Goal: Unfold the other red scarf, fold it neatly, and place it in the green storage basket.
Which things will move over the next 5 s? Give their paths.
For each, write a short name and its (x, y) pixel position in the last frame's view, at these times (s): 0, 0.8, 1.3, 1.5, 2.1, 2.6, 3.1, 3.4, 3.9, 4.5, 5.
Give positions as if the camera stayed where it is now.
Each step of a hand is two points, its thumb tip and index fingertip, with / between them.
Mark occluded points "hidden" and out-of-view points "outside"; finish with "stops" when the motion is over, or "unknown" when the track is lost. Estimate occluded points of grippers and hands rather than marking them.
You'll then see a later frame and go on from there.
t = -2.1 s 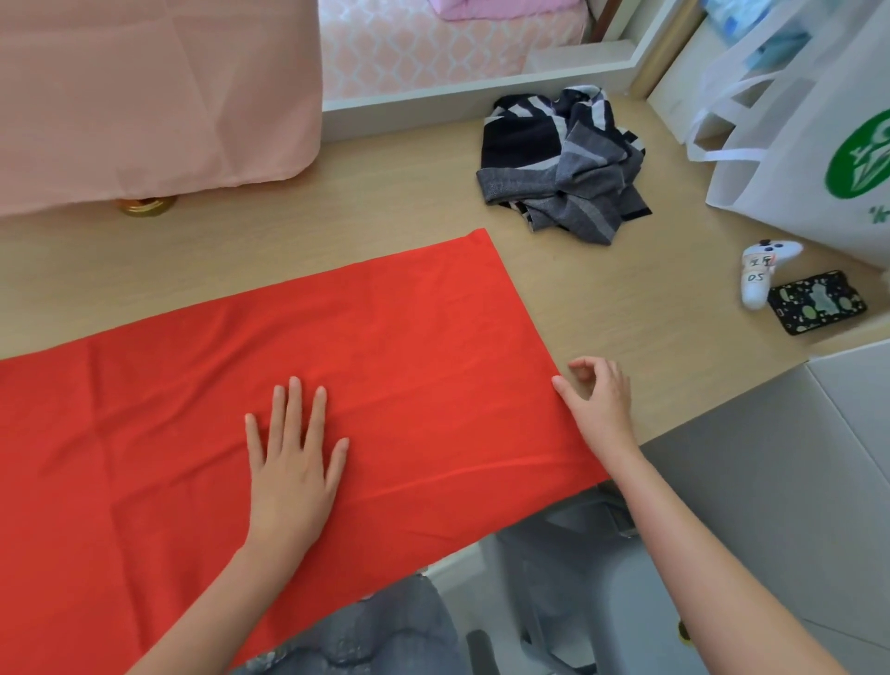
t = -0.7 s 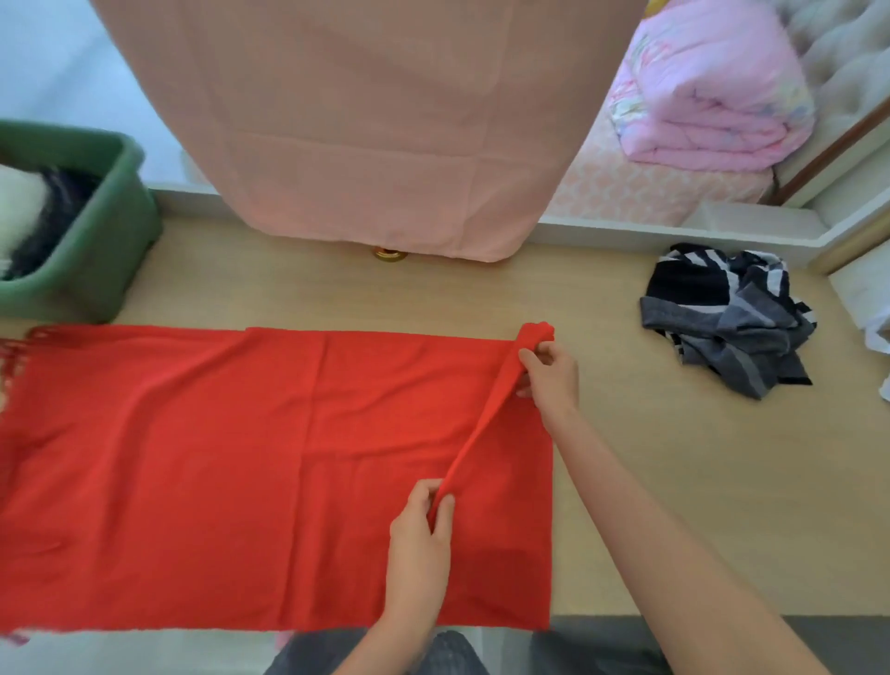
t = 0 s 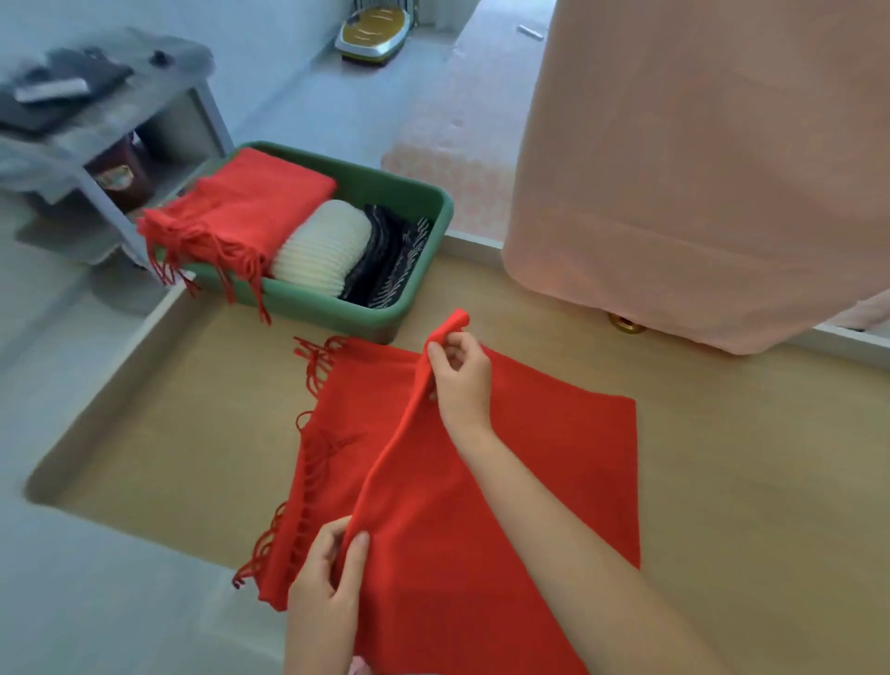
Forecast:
red fringed scarf: (466, 508) (411, 482) (524, 507) (554, 510) (561, 503) (562, 502) (554, 498) (550, 491) (553, 494) stops
left hand: (368, 538)/(375, 524) (347, 501)/(351, 458) (463, 523)/(452, 477) (500, 510)/(487, 469) (527, 453)/(515, 415) (710, 642)/(689, 577) (616, 536)/(620, 528) (597, 501)/(600, 477) (585, 507)/(585, 467) stops
right hand: (430, 346)/(433, 350) (417, 426)/(447, 390) (557, 469)/(579, 440) (585, 472)/(607, 438) (633, 473)/(652, 437) (709, 569)/(714, 569) (691, 566)/(701, 558) (674, 555)/(674, 564) (755, 579)/(737, 577) (669, 641)/(693, 616) outside/(750, 652)

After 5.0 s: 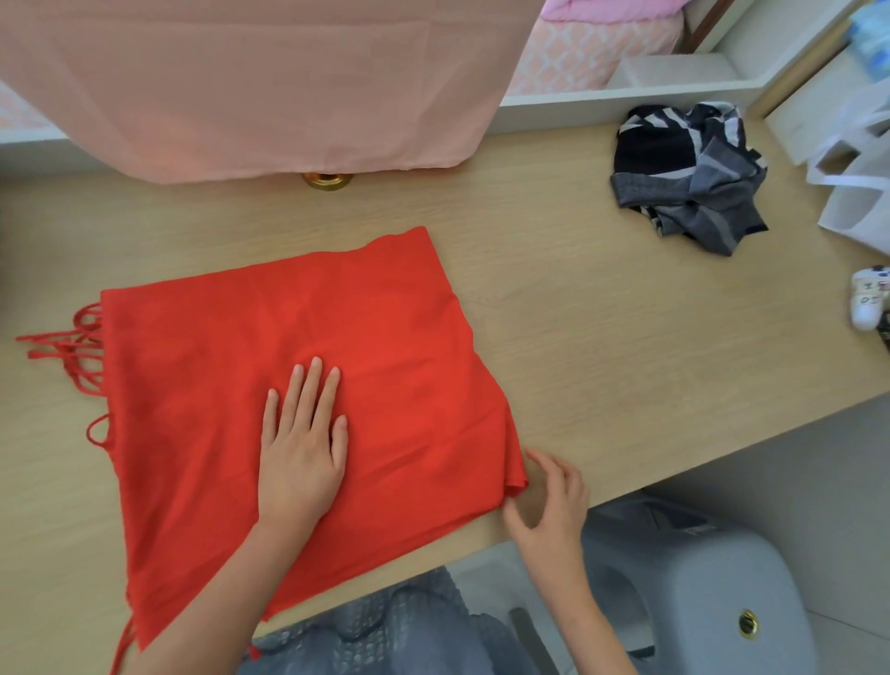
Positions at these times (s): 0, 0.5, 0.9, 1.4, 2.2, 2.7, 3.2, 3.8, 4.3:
red fringed scarf: (299, 425) (310, 424) (312, 426) (319, 422) (323, 420) (323, 420) (327, 422) (321, 420) (316, 424)
left hand: (337, 415)/(328, 370) (336, 416)/(329, 370) (338, 415)/(329, 370) (340, 380)/(328, 342) (334, 367)/(306, 326) (333, 362)/(297, 324) (289, 339)/(267, 303) (268, 414)/(247, 372) (400, 451)/(390, 414)
right hand: (504, 497)/(522, 454) (566, 484)/(565, 479) (505, 439)/(523, 424) (496, 344)/(508, 340) (429, 266)/(436, 262) (437, 280)/(459, 302) (483, 347)/(500, 363) (494, 380)/(510, 396) (461, 302)/(477, 309)

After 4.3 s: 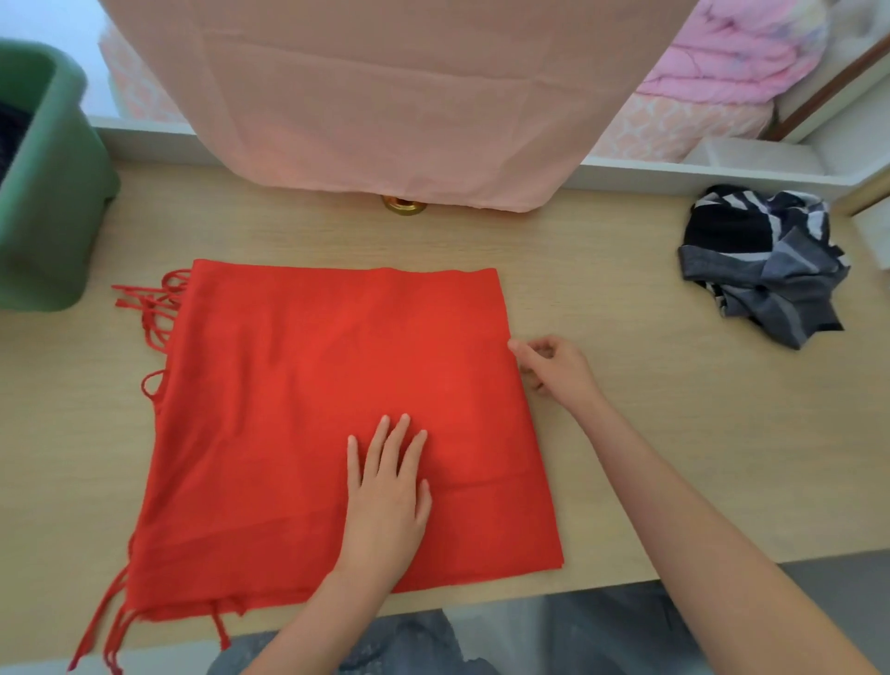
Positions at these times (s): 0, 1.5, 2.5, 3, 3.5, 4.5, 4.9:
red fringed scarf: (345, 431) (288, 439) (255, 433) (250, 426) (259, 431) (256, 443) (246, 436)
left hand: (420, 478)/(417, 438) (329, 473)/(340, 451) (214, 332)/(181, 320) (236, 303)/(237, 275) (248, 345)/(239, 303) (167, 638)/(200, 563) (143, 578)/(185, 555)
right hand: (508, 342)/(523, 352) (367, 227)/(373, 229) (331, 310)/(372, 310) (308, 294)/(333, 258) (306, 326)/(326, 279) (323, 623)/(320, 552) (339, 580)/(325, 556)

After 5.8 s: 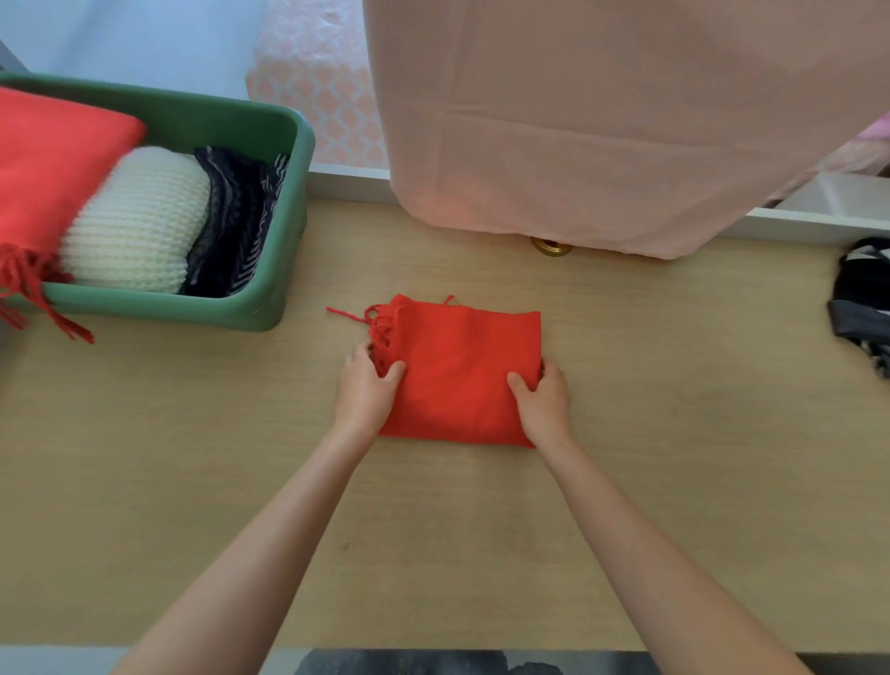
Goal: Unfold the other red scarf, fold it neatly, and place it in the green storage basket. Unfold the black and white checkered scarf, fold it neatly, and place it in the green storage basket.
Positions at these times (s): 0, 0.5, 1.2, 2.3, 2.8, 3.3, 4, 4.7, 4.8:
red fringed scarf: (462, 373) (388, 344) (201, 199) (193, 206) stops
black, gray and white checkered scarf: (864, 299) (864, 299) (864, 299) (864, 299) (864, 299) (868, 319) (833, 372) (786, 424) (781, 425)
left hand: (401, 363)/(372, 344) (338, 379)/(334, 364) (190, 238)/(78, 191) (301, 225)/(313, 209) (685, 354)/(678, 333) (732, 514)/(709, 415) (768, 414)/(734, 381) (838, 395)/(868, 402) (866, 376)/outside
right hand: (512, 373)/(536, 361) (458, 283)/(461, 268) (226, 147)/(236, 137) (323, 211)/(318, 184) (813, 351)/(795, 334) outside (884, 433)/(880, 405) (879, 459)/outside (847, 446)/(863, 393)

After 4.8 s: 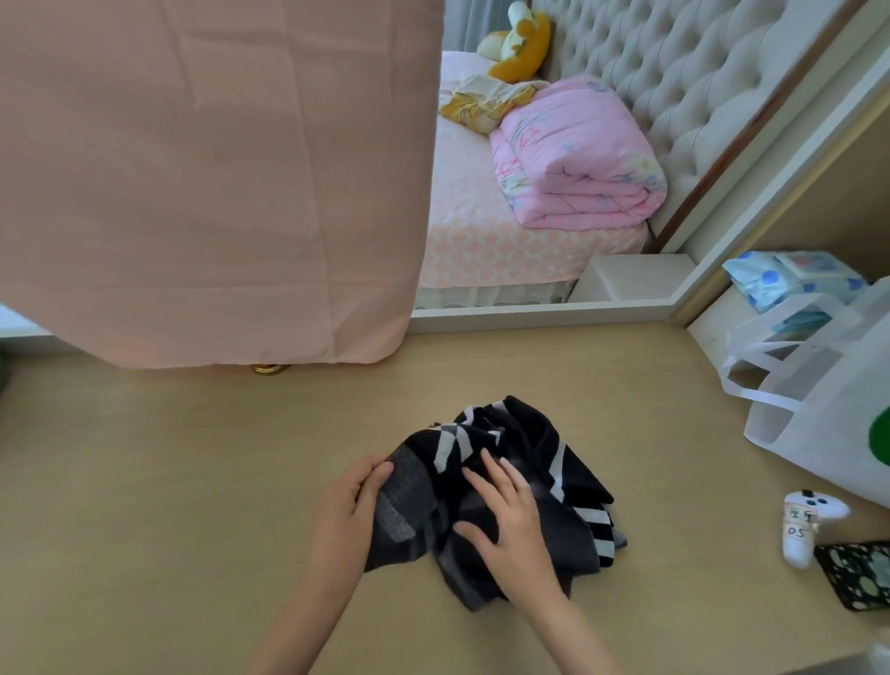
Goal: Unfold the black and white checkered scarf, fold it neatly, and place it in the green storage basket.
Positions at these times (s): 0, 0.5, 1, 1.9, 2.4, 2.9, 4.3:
black, gray and white checkered scarf: (494, 497) (378, 501) (297, 569) outside outside (13, 618) (66, 585)
left hand: (385, 463)/(408, 468) outside outside outside outside outside outside
right hand: (453, 520)/(458, 467) (346, 453)/(329, 449) (192, 493)/(188, 471) outside outside outside (46, 620)/(64, 619)

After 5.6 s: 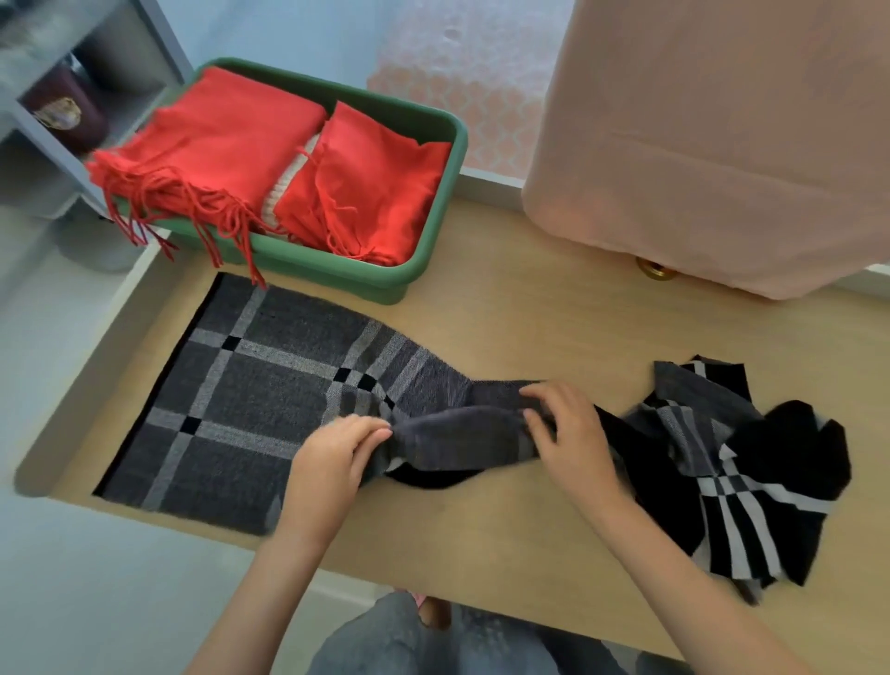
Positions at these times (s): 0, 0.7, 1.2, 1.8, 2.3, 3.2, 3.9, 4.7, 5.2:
black, gray and white checkered scarf: (452, 425) (461, 446) (449, 443) (437, 443) (438, 448) (571, 455) (722, 501) (840, 528) (865, 525)
left hand: (385, 430)/(387, 434) (369, 417)/(358, 385) (299, 397)/(280, 360) (215, 381)/(194, 352) (254, 385)/(232, 356) (648, 496)/(662, 483) (762, 458)/(746, 420) (844, 459)/(834, 425) (862, 500)/(828, 444)
right hand: (527, 412)/(521, 401) (517, 504)/(511, 507) (487, 554)/(485, 551) (480, 481)/(515, 416) (485, 490)/(520, 409) (816, 545)/(797, 510) outside outside outside

